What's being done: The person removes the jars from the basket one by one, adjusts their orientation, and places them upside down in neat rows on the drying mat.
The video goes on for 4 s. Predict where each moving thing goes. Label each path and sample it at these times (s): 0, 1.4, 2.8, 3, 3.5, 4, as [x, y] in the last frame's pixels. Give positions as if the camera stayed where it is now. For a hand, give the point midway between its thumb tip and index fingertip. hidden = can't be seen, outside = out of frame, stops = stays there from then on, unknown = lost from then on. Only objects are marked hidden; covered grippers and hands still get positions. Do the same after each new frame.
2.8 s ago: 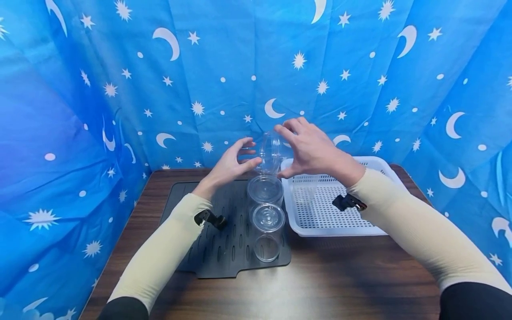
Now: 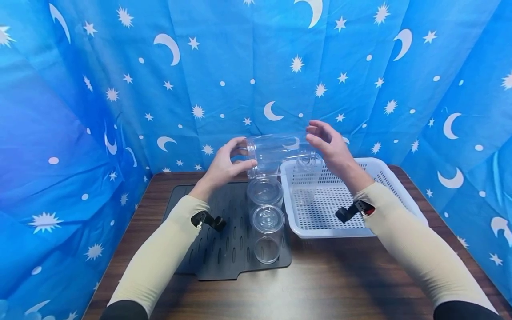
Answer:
wide clear plastic jar: [280, 154] [276, 154] [257, 149] [254, 148] [250, 150] [240, 154]
left hand: [256, 149] [256, 150] [228, 176] [225, 182] [221, 195] [221, 203]
right hand: [310, 129] [303, 146] [286, 129] [280, 128] [268, 130] [249, 137]

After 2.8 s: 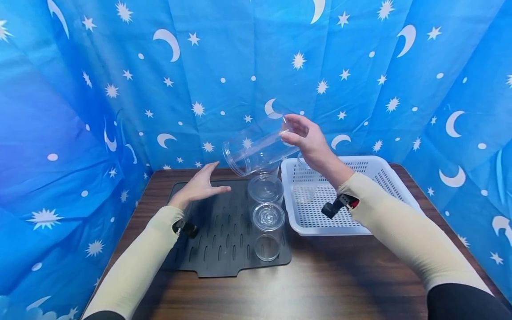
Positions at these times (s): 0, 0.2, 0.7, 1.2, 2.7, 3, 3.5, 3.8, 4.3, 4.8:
wide clear plastic jar: [258, 147] [254, 145] [251, 148] [241, 153] [230, 177] [231, 181] [233, 188] stops
left hand: [228, 174] [225, 179] [222, 192] [221, 201] stops
right hand: [287, 127] [282, 125] [269, 128] [249, 134] [227, 162] [227, 166] [229, 172] [229, 175] [230, 179] [230, 179]

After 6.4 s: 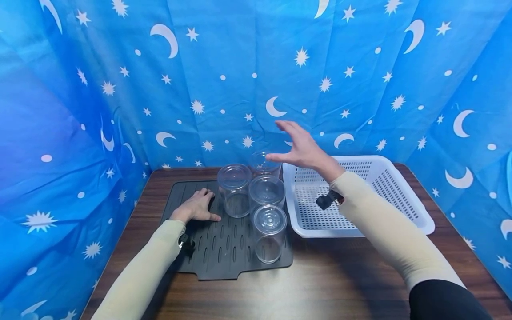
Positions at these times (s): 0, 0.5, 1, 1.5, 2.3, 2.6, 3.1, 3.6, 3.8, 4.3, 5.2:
slim clear plastic jar: [309, 178] [309, 178] [309, 178] [309, 177] [309, 178] [309, 178] [313, 174] [317, 169] [318, 167] [316, 159] [303, 156]
right hand: [274, 140] [309, 140] [320, 152] [315, 164] [310, 172] [310, 171] [313, 167] [314, 162] [314, 160] [310, 154] [294, 155]

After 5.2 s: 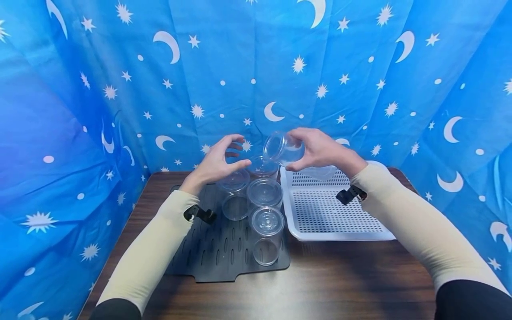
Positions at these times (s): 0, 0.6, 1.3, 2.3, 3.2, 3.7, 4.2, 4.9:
slim clear plastic jar: [300, 157] [295, 161] [291, 163] [289, 163] [287, 161] stops
left hand: [252, 150] [261, 151] [267, 154] [268, 157] [262, 155] stops
right hand: [291, 158] [284, 159] [279, 166] [276, 159] [316, 124] [323, 138] [320, 146] [313, 152]

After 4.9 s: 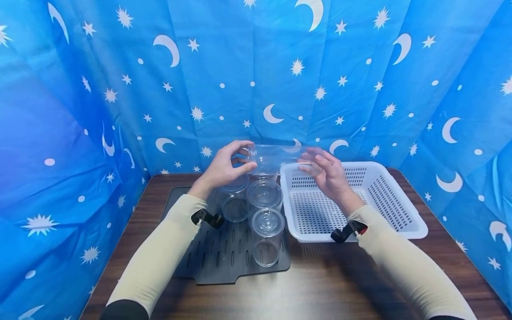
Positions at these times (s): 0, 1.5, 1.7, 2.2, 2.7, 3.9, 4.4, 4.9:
slim clear plastic jar: [284, 159] [264, 173] [259, 178] [251, 192] [240, 209] [236, 224] stops
left hand: [259, 154] [213, 164] [213, 171] [212, 189] [212, 197] [212, 206] stops
right hand: [312, 153] [294, 147] [287, 151] [267, 166] [246, 185] [229, 213] [229, 217] [229, 219]

